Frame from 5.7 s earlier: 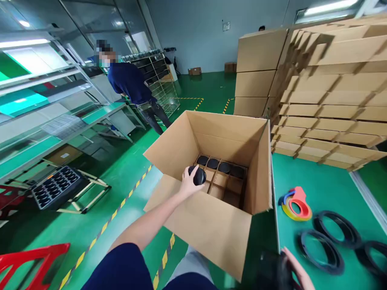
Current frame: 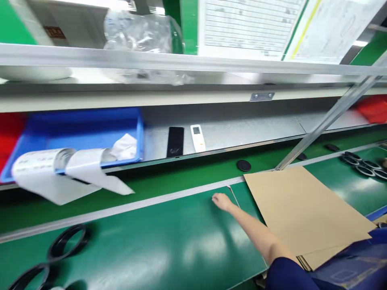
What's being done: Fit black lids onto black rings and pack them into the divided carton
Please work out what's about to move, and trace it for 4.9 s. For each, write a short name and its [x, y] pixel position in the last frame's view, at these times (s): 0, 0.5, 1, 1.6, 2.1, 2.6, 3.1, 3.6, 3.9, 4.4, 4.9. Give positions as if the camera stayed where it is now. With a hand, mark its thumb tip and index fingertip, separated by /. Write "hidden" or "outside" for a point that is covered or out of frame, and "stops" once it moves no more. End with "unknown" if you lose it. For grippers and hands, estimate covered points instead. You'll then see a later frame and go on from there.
round black louvered lid: [244, 165] [242, 166] [208, 171] outside outside outside outside outside outside outside outside
right hand: [212, 201]/[212, 201] [246, 165]/[250, 165] [208, 173]/[212, 176] [131, 284]/[128, 281] outside outside outside outside outside outside outside

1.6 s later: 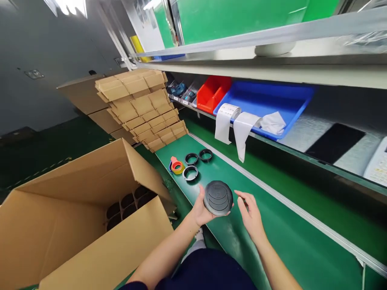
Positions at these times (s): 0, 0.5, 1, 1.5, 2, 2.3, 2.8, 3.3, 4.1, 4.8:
round black louvered lid: [218, 197] [194, 199] [195, 193] [190, 187] [188, 186] [184, 183] [177, 165] [180, 166] [166, 211] [92, 225]
black plastic ring: [190, 173] [190, 173] [190, 173] [190, 173] [190, 173] [190, 173] [190, 173] [190, 176] [185, 217] [104, 231]
left hand: [201, 184]/[224, 189] [186, 186]/[208, 190] [187, 182]/[210, 185] [186, 179]/[208, 182] [184, 179]/[205, 183] [184, 180]/[200, 184] [168, 179]/[181, 182] [171, 198]/[175, 201] [181, 225]/[172, 205] [108, 235]/[107, 223]
right hand: [236, 199]/[231, 195] [212, 199]/[206, 193] [214, 185]/[206, 189] [212, 181]/[204, 186] [211, 180]/[202, 186] [195, 201]/[193, 188] [180, 183]/[186, 165] [183, 178]/[189, 166] [184, 210]/[190, 204] [127, 220]/[131, 212]

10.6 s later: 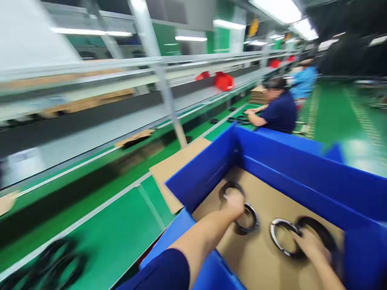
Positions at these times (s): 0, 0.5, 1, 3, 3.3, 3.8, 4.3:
round black louvered lid: [192, 139] [192, 139] [192, 139] [122, 173] [45, 260] outside outside
black plastic ring: hidden hidden [83, 265] [91, 255] stops
black plastic ring: hidden hidden [119, 245] [123, 238] stops

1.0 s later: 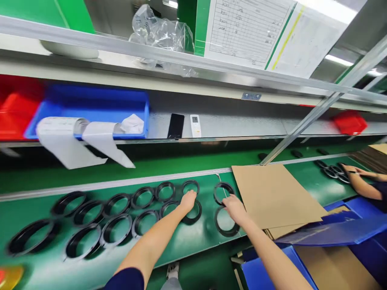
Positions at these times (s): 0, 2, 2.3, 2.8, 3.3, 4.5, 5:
round black louvered lid: [263, 156] [219, 156] [197, 201] [152, 223] [161, 225] [212, 208] [215, 205]
black plastic ring: [224, 193] [203, 188] stops
black plastic ring: [227, 221] [213, 210] stops
left hand: [190, 199]/[195, 199] [198, 174]/[191, 174] [191, 176]/[208, 189] [126, 219]/[146, 199] [132, 220]/[156, 202] [174, 227]/[177, 226] unknown
right hand: [227, 210]/[224, 209] [231, 153]/[229, 154] [205, 183]/[198, 179] [152, 217]/[146, 212] [175, 216]/[164, 216] [205, 210]/[212, 195] [213, 208]/[218, 197]

